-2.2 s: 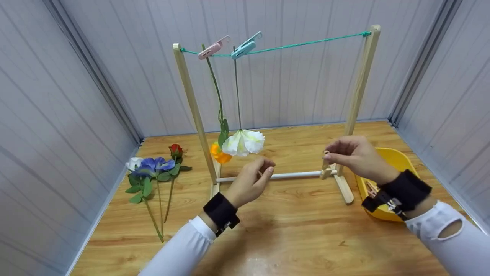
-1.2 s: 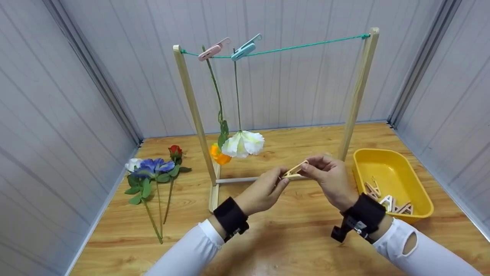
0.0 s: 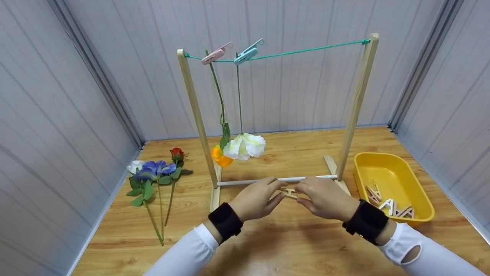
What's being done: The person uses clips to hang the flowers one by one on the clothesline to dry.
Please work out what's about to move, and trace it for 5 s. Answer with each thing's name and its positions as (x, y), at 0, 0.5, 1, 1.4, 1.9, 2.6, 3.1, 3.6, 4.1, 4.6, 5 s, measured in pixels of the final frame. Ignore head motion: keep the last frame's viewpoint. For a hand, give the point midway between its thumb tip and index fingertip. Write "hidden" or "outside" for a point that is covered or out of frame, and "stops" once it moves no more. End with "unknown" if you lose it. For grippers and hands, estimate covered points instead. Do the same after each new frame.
pale yellow clip: (289, 193) (296, 193) (297, 197) (296, 198) (299, 199) (300, 199) (300, 198) (301, 197) (303, 182) (306, 170) (305, 149)
red rose with leafy stem: (178, 165) (178, 165) (178, 165) (178, 165) (179, 165) (184, 166) (185, 160) (191, 162) (200, 180) (221, 193) (246, 187)
left hand: (283, 190) (246, 171) (198, 169) (177, 179) (177, 191) (181, 189) (186, 171) (178, 153) (193, 145) (216, 151) (239, 147)
right hand: (294, 195) (302, 197) (302, 200) (303, 202) (305, 203) (305, 203) (306, 203) (306, 200) (308, 187) (311, 175) (310, 156)

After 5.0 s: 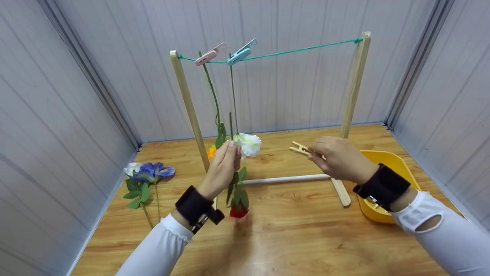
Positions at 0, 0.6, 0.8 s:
pale yellow clip: (300, 149) (300, 129) hidden
red rose with leafy stem: (237, 188) (266, 166) hidden
left hand: (234, 148) (262, 124) unknown
right hand: (305, 155) (306, 136) unknown

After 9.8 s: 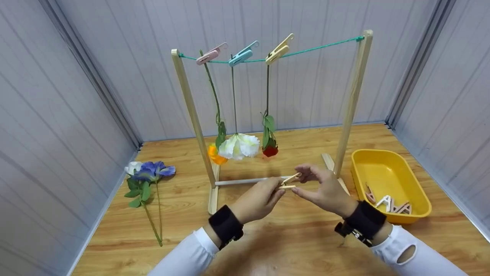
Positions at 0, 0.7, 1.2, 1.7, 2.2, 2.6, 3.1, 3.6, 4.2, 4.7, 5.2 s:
pale yellow clip: (289, 182) (286, 193) (286, 188) (294, 187) (296, 188) stops
left hand: (283, 188) (280, 194) (256, 183) (208, 183) (175, 196) (173, 204) (171, 204) (161, 194) (162, 204) (164, 200) (172, 188)
right hand: (291, 179) (287, 194) (292, 191) (301, 191) (303, 192) (304, 193) stops

